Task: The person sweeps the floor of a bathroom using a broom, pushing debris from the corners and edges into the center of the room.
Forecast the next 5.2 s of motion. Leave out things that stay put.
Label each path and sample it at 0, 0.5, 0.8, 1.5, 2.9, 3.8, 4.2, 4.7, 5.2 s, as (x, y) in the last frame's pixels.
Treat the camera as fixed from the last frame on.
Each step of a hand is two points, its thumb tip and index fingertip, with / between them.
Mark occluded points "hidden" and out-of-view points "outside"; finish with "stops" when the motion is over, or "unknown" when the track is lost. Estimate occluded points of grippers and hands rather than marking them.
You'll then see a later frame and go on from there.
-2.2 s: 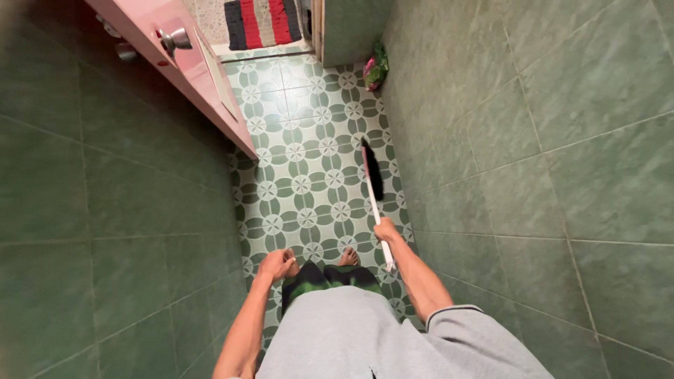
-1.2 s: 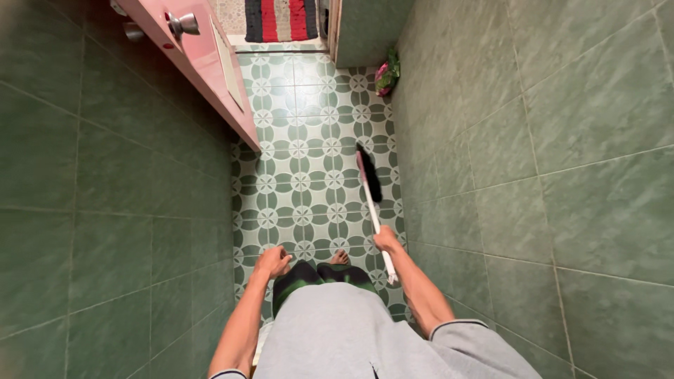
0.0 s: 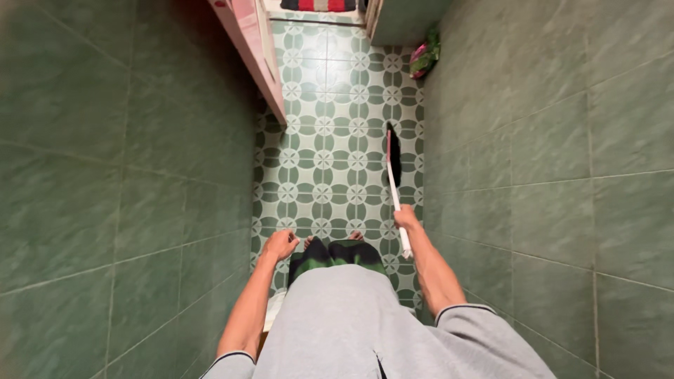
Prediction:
white-handled broom with black bristles: (395, 191) (336, 182) (326, 196) (319, 193) (308, 223) (362, 189) (321, 239) (359, 203) (357, 194)
left hand: (300, 239)/(295, 239) (289, 247)/(284, 247) (288, 249)/(283, 248) (276, 254)/(272, 252) (303, 266)/(297, 266) (316, 278)/(309, 278) (318, 280)/(311, 281) (325, 291)/(319, 293) (320, 286)/(315, 287)
right hand: (394, 209)/(391, 210) (351, 211)/(350, 204) (342, 222)/(339, 220) (338, 224)/(334, 218) (336, 245)/(330, 238) (377, 210)/(373, 206) (350, 252)/(343, 245) (384, 220)/(381, 220) (378, 215)/(372, 210)

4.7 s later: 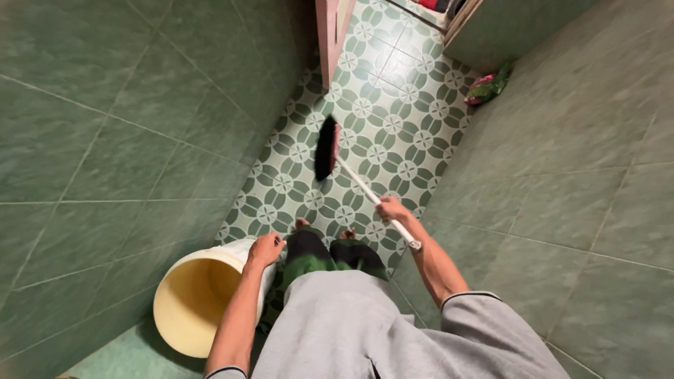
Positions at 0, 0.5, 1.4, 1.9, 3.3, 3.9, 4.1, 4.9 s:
white-handled broom with black bristles: (357, 180) (359, 169) (344, 184) (351, 178) (319, 197) (328, 220) (362, 207) (333, 213)
left hand: (287, 242)/(281, 241) (285, 234)/(279, 233) (274, 238)/(269, 237) (278, 236)/(272, 234) (271, 248)/(266, 241) (287, 269)/(280, 265) (297, 272)/(290, 269) (311, 267)/(304, 263)
right hand: (372, 206)/(370, 206) (369, 197)/(366, 191) (360, 208)/(357, 210) (356, 202)/(354, 197) (333, 225)/(329, 218) (350, 243)/(346, 236) (381, 231)/(376, 227) (352, 238)/(345, 229)

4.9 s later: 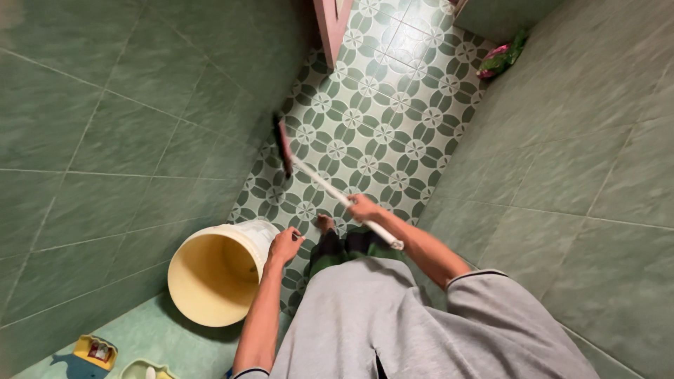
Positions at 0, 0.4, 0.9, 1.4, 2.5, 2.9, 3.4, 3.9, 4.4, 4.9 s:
white-handled broom with black bristles: (325, 185) (321, 209) (385, 165) (348, 176) (356, 177) (305, 202) (295, 211) (358, 182) (278, 221) (323, 211)
left hand: (304, 238)/(298, 234) (305, 245)/(298, 242) (310, 245)/(300, 233) (291, 251)/(283, 241) (264, 259)/(258, 251) (263, 258)/(258, 250) (261, 259)/(255, 252) (253, 264)/(249, 256) (258, 262)/(253, 254) (270, 258)/(264, 251)
right hand: (344, 209)/(339, 201) (337, 224)/(336, 223) (402, 189)/(398, 188) (362, 203)/(361, 189) (361, 200)/(359, 197) (318, 227)/(319, 215) (311, 235)/(312, 231) (360, 200)/(357, 202) (293, 244)/(295, 236) (345, 236)/(344, 232)

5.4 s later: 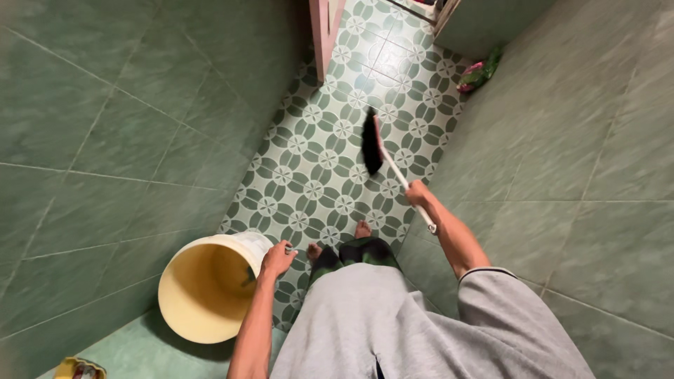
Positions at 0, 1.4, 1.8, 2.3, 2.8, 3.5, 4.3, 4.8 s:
white-handled broom with black bristles: (396, 171) (362, 136) (345, 128) (295, 142) (355, 121) (296, 142) (385, 106) (334, 130)
left hand: (299, 250)/(291, 244) (275, 191)/(270, 186) (273, 175)/(268, 169) (263, 163)/(260, 156) (255, 165)/(252, 158) (262, 163)/(258, 155) (309, 152)/(303, 146) (318, 148)/(311, 142)
right hand: (404, 191)/(403, 192) (371, 159)/(369, 161) (351, 154)/(354, 146) (309, 164)/(308, 163) (355, 144)/(353, 146) (309, 167)/(308, 164) (389, 130)/(388, 130) (354, 150)/(350, 145)

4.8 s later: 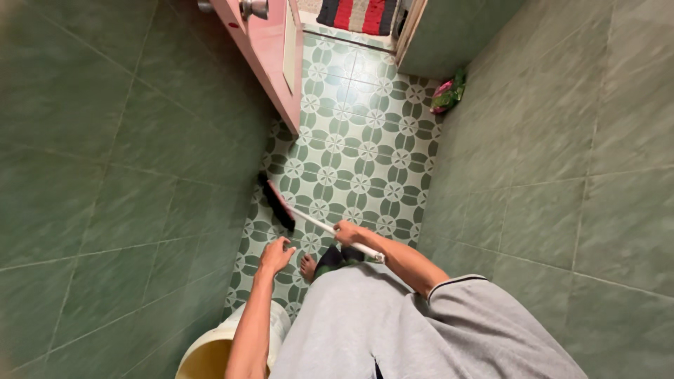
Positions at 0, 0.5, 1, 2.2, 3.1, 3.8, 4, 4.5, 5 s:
white-handled broom with black bristles: (311, 219) (389, 161) (353, 189) (389, 163) (384, 170) (304, 223) (308, 217) (378, 175) (366, 160)
left hand: (297, 247)/(289, 239) (311, 243)/(304, 236) (321, 234)/(313, 228) (318, 227)/(310, 220) (287, 237)/(280, 230) (293, 240)/(286, 234) (294, 247)/(287, 240) (305, 247)/(298, 242) (313, 232)/(306, 226)
right hand: (335, 236)/(330, 228) (400, 182)/(396, 181) (373, 209)/(365, 203) (402, 184)/(396, 180) (390, 192)/(387, 193) (327, 243)/(321, 236) (328, 235)/(323, 233) (392, 195)/(388, 194) (381, 186)/(376, 178)

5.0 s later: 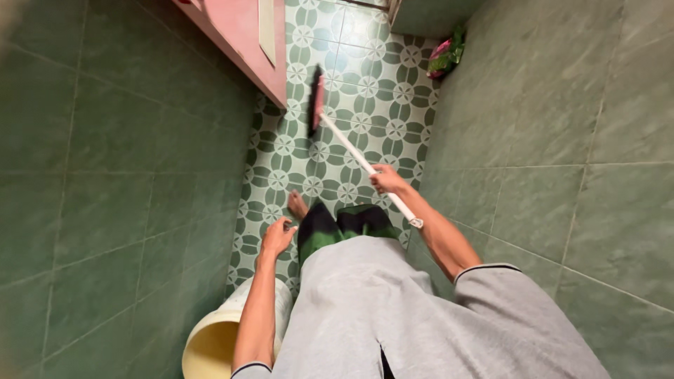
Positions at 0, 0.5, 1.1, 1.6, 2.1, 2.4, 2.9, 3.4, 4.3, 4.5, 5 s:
white-handled broom with black bristles: (351, 147) (341, 152) (318, 133) (333, 142) (316, 135) (307, 147) (368, 163) (299, 171) (327, 202) (302, 215) (351, 250)
left hand: (298, 226)/(292, 220) (276, 205)/(271, 197) (260, 181)/(257, 174) (249, 170)/(248, 162) (248, 159)/(246, 151) (248, 157)/(248, 149) (252, 172)/(252, 163) (254, 187)/(255, 177) (246, 214)/(248, 204) (245, 217)/(247, 208) (235, 211)/(238, 203)
right hand: (367, 175)/(362, 166) (355, 177)/(349, 173) (326, 164)/(326, 155) (335, 164)/(331, 161) (319, 162)/(321, 151) (310, 174)/(313, 167) (361, 184)/(359, 184) (304, 206)/(305, 195) (318, 236)/(324, 226) (299, 250)/(303, 236) (333, 270)/(334, 267)

